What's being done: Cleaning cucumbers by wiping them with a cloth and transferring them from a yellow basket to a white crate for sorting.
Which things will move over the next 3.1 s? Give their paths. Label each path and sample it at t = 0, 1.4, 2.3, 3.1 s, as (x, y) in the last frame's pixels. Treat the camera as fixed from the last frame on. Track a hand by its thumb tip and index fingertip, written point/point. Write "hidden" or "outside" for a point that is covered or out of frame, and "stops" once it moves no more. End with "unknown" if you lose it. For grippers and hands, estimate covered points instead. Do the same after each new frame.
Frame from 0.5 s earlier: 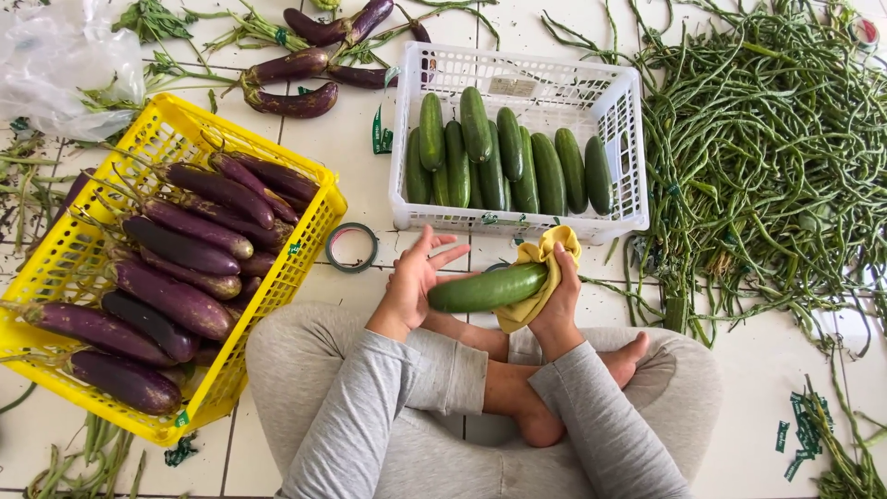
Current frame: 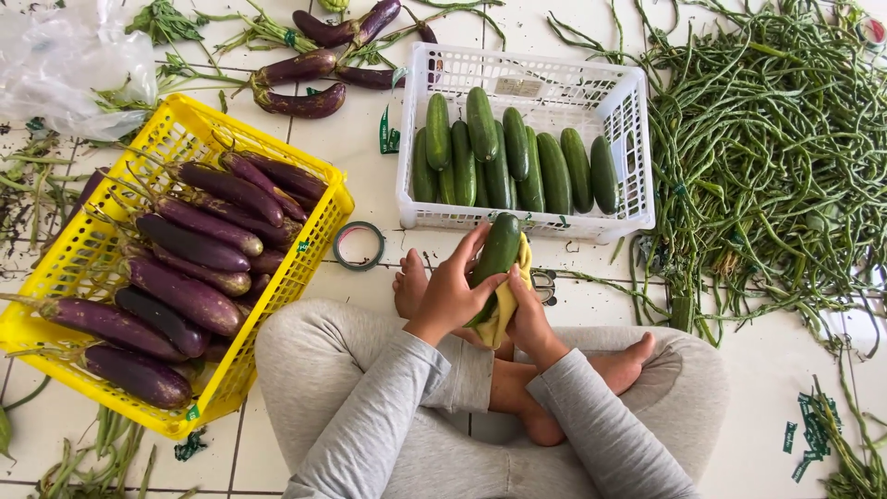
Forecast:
green cucumber: (495, 261) (506, 300) (507, 301) (502, 375)
yellow cloth: (507, 298) (530, 286) (531, 283) (532, 421)
left hand: (502, 273)/(481, 214) (518, 333)/(497, 305) (530, 320)/(499, 300) (523, 395)/(475, 323)
right hand: (515, 265)/(495, 262) (522, 250)/(527, 255) (519, 248)/(521, 253) (530, 377)/(522, 371)

